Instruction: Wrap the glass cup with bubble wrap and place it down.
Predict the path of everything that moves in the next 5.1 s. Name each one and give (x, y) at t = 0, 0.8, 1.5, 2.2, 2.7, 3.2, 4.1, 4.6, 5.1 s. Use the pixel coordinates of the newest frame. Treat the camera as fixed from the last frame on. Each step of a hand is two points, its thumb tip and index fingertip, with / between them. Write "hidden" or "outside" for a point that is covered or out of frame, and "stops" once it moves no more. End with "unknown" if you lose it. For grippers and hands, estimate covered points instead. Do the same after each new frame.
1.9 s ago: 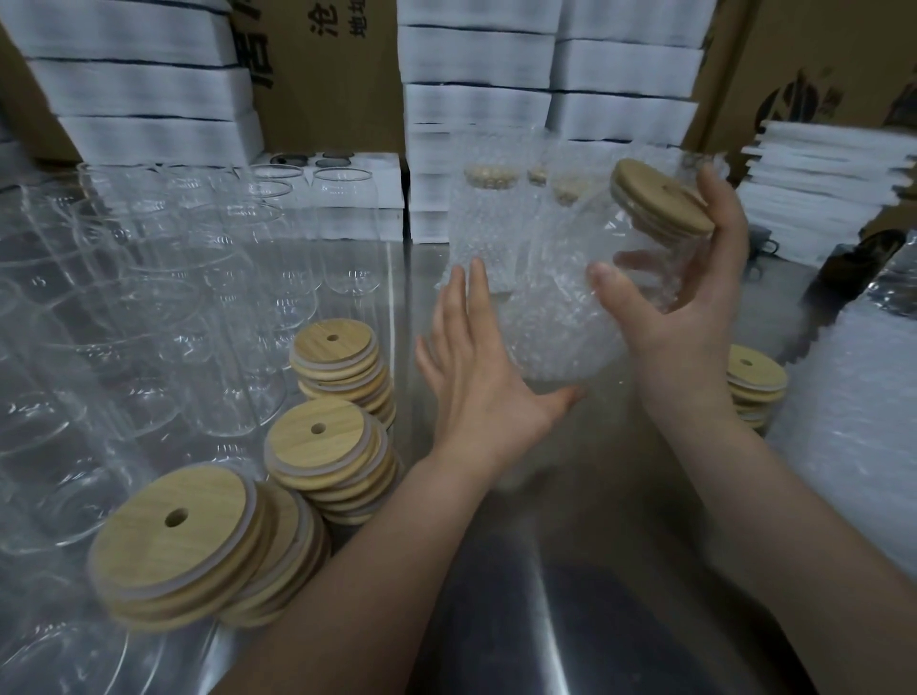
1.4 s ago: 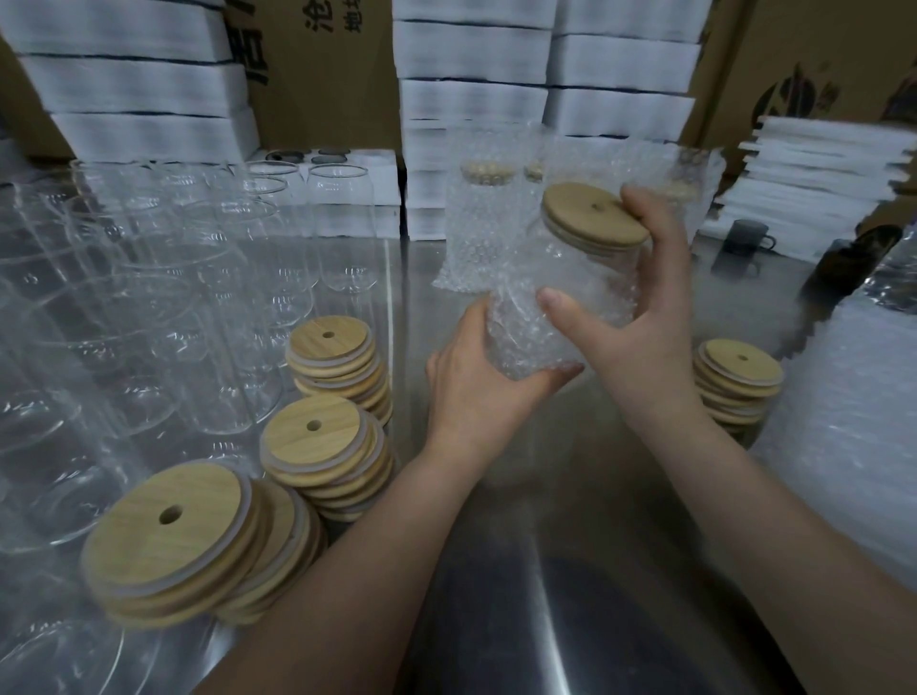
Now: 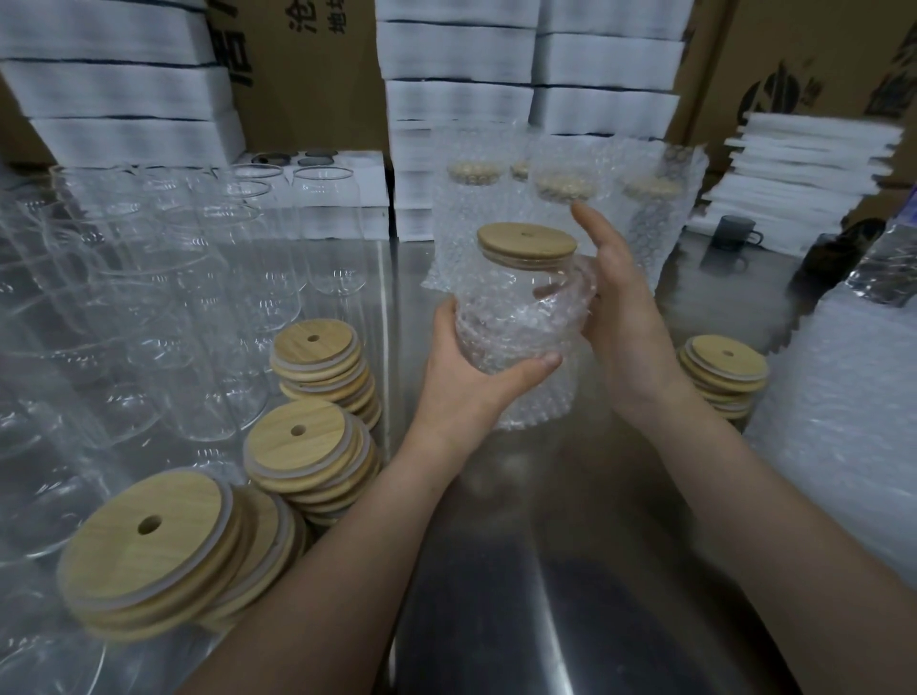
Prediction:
glass cup with wooden lid: (521, 318) (535, 329) (533, 326) (516, 325) (520, 321) (523, 321) (524, 315) (484, 248) (484, 244)
bubble wrap pouch: (521, 344) (532, 323) (531, 317) (523, 317) (525, 320) (524, 324) (523, 321) (476, 250) (475, 243)
left hand: (557, 360)/(492, 291) (518, 234)/(483, 249) (471, 199)/(455, 230) (467, 216)/(448, 219) (465, 242)/(467, 218) (464, 250)/(476, 240) (497, 330)/(470, 257) (475, 371)/(482, 329) (474, 369)/(483, 341)
right hand: (586, 246)/(567, 203) (606, 243)/(601, 225) (612, 221)/(607, 248) (605, 238)/(626, 252) (599, 260)/(574, 240) (540, 254)/(565, 220) (475, 261)/(528, 232) (447, 204)/(516, 182) (450, 197)/(525, 187)

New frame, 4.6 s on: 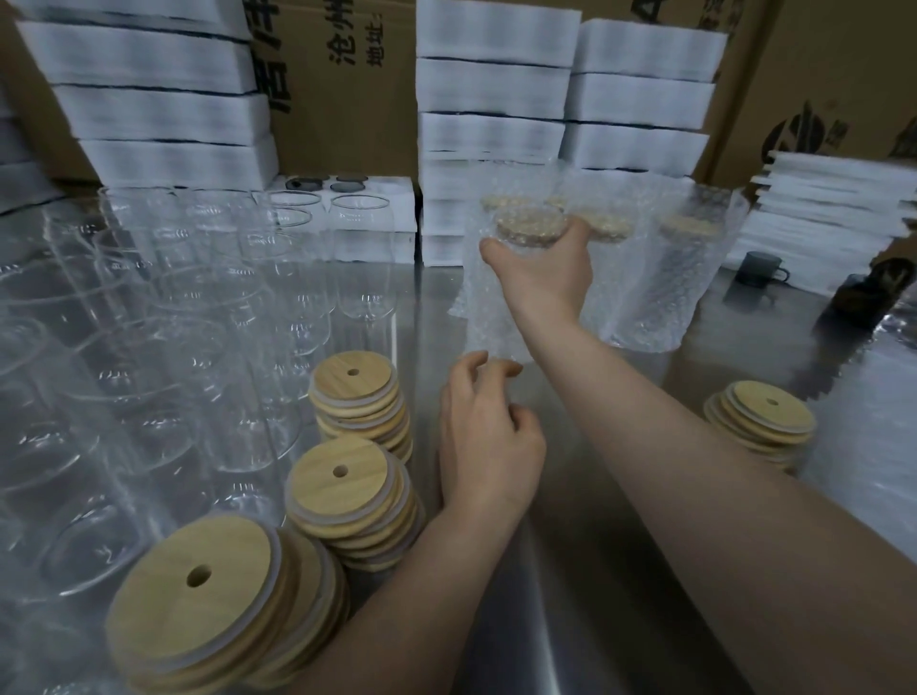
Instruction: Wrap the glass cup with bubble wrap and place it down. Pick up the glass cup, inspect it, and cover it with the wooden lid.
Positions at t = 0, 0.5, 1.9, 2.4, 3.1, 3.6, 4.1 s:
bubble wrap pouch: (516, 287) (513, 278) (524, 266) stops
clear glass cup: (364, 257) (364, 257) (364, 257) (363, 257) (456, 261) (564, 337) (529, 352)
left hand: (510, 409)/(518, 366) (510, 407)/(518, 378) (495, 386)/(500, 388) unknown
right hand: (486, 239)/(554, 219) (487, 231)/(561, 223) (370, 252)/(373, 190) (368, 258)/(369, 198) (447, 244)/(470, 222) (574, 288)/(617, 250) (560, 336)/(542, 316)

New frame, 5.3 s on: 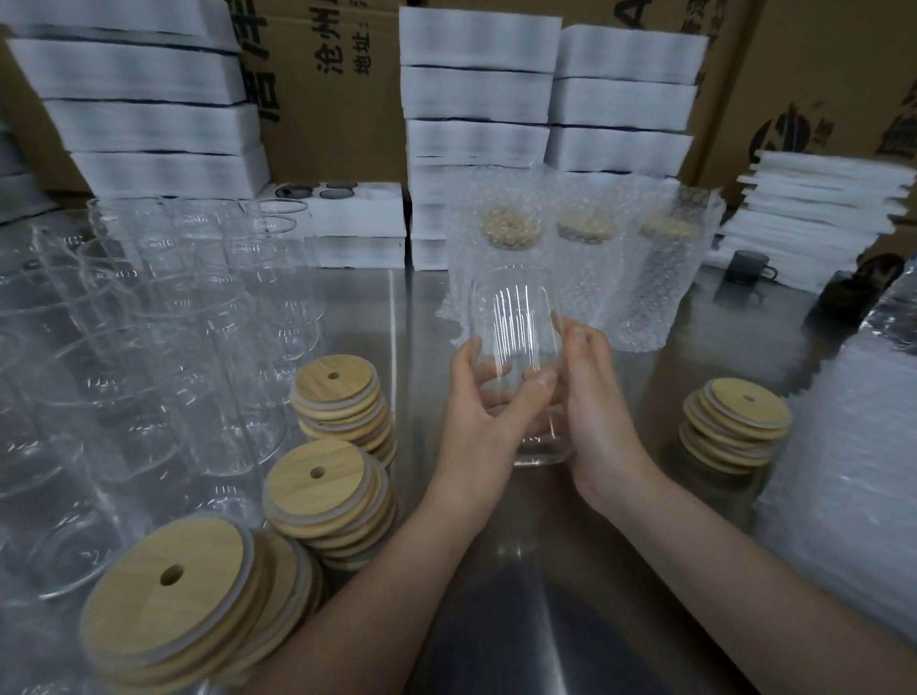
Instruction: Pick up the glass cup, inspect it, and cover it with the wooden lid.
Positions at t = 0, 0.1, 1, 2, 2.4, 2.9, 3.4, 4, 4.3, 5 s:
clear glass cup: (517, 365) (517, 365) (516, 364) (513, 363) (512, 365) (499, 370) (504, 374) (492, 380) (502, 383) (545, 399)
left hand: (554, 382)/(491, 329) (550, 375)/(500, 336) (518, 350)/(487, 329) (466, 344)/(505, 333) (469, 348)/(487, 325) (495, 343)/(480, 333) (446, 353)/(470, 333) (518, 348)/(447, 313) (494, 344)/(473, 315) (501, 350)/(515, 319)
right hand: (569, 323)/(545, 314) (566, 328)/(539, 317) (566, 328)/(531, 342) (543, 338)/(474, 358) (545, 336)/(494, 344) (551, 327)/(512, 348) (548, 328)/(494, 344) (519, 339)/(497, 346) (550, 321)/(520, 343) (607, 275)/(528, 296)

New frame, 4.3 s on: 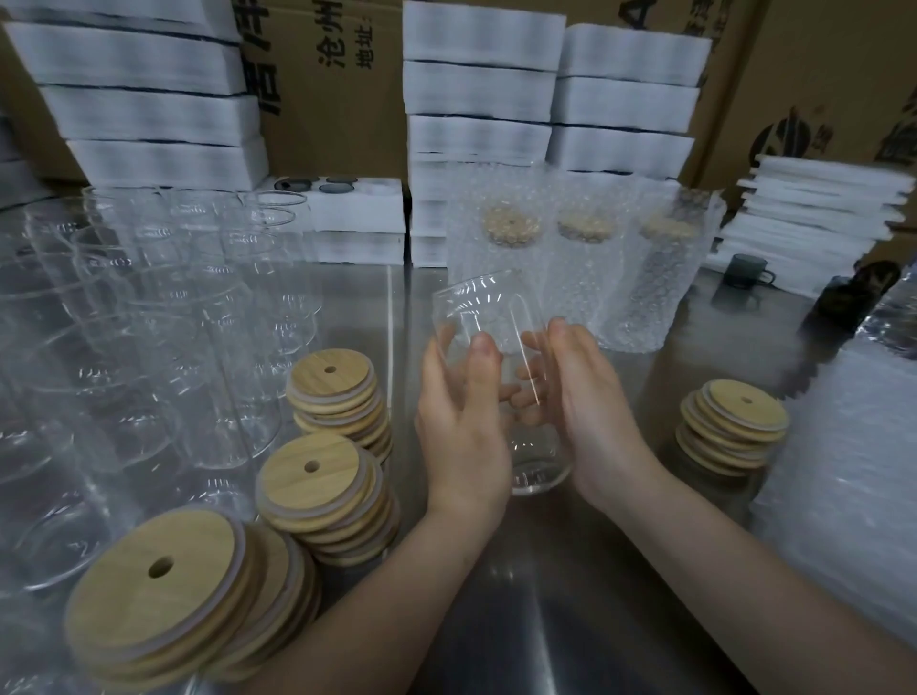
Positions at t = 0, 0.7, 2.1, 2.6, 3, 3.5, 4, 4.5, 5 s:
clear glass cup: (500, 380) (544, 397) (524, 388) (519, 352) (513, 353) (517, 374) (531, 358) (487, 379) (522, 396)
left hand: (494, 340)/(472, 311) (500, 347)/(514, 316) (518, 402)/(550, 328) (553, 387)/(462, 308) (558, 383)/(461, 309) (541, 407)/(509, 310) (582, 392)/(487, 296) (525, 354)/(448, 319) (533, 362)/(503, 319)
right hand: (549, 319)/(519, 341) (609, 272)/(528, 293) (580, 324)/(581, 324) (577, 307)/(537, 289) (526, 360)/(532, 297) (559, 311)/(583, 321) (586, 304)/(554, 301) (530, 331)/(523, 291) (552, 311)/(533, 298)

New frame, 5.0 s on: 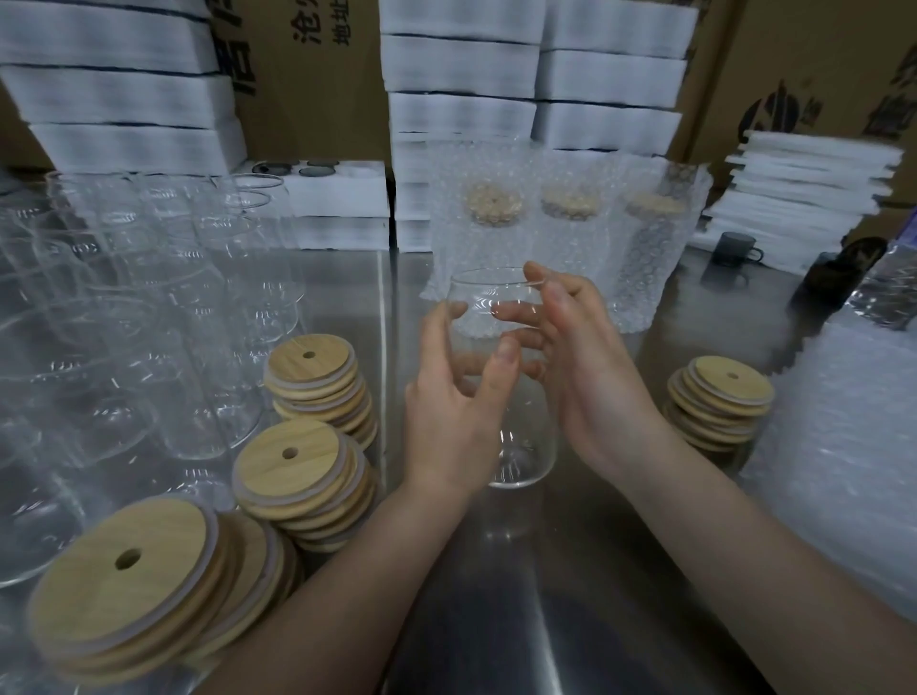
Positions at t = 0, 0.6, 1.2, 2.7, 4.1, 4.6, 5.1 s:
clear glass cup: (504, 375) (450, 349) (469, 345) (478, 340) (483, 335) (473, 324) (461, 316)
round wooden lid with hole: (732, 380) (732, 380) (732, 380) (732, 380) (732, 380) (732, 380) (708, 366)
left hand: (514, 340)/(484, 297) (370, 325)/(446, 315) (405, 307)/(476, 322) (425, 304)/(514, 317) (428, 307)/(532, 310) (532, 354)/(420, 294) (521, 367)/(411, 293)
right hand: (533, 288)/(515, 275) (523, 313)/(507, 300) (460, 416)/(478, 292) (477, 403)/(501, 281) (562, 310)/(529, 284) (620, 336)/(649, 293) (654, 385)/(670, 346)

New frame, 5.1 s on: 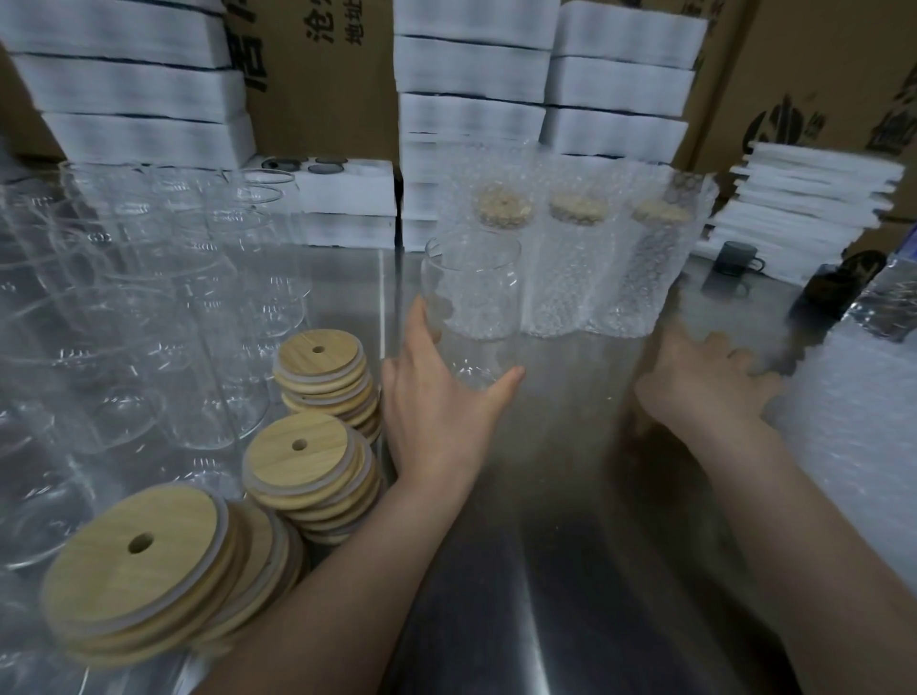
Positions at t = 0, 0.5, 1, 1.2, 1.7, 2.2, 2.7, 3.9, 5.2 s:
clear glass cup: (471, 315) (458, 316) (450, 315) stops
round wooden lid with hole: (712, 372) (691, 357) (562, 362) (558, 364) (561, 361) (575, 354) (589, 346) (541, 364) (537, 352)
left hand: (527, 367)/(420, 292) (503, 369)/(395, 293) (485, 368)/(386, 293) (501, 357)/(415, 270) (583, 403)/(557, 313) (609, 434)/(611, 340) (611, 428)/(578, 326) (494, 336)/(509, 328) (491, 335)/(504, 315)
right hand: (655, 389)/(672, 351) (627, 313)/(612, 311) (579, 317)/(541, 322) (579, 318)/(530, 326) (577, 307)/(516, 320) (597, 304)/(538, 310) (611, 303)/(557, 305) (513, 339)/(507, 347) (519, 385)/(508, 309)

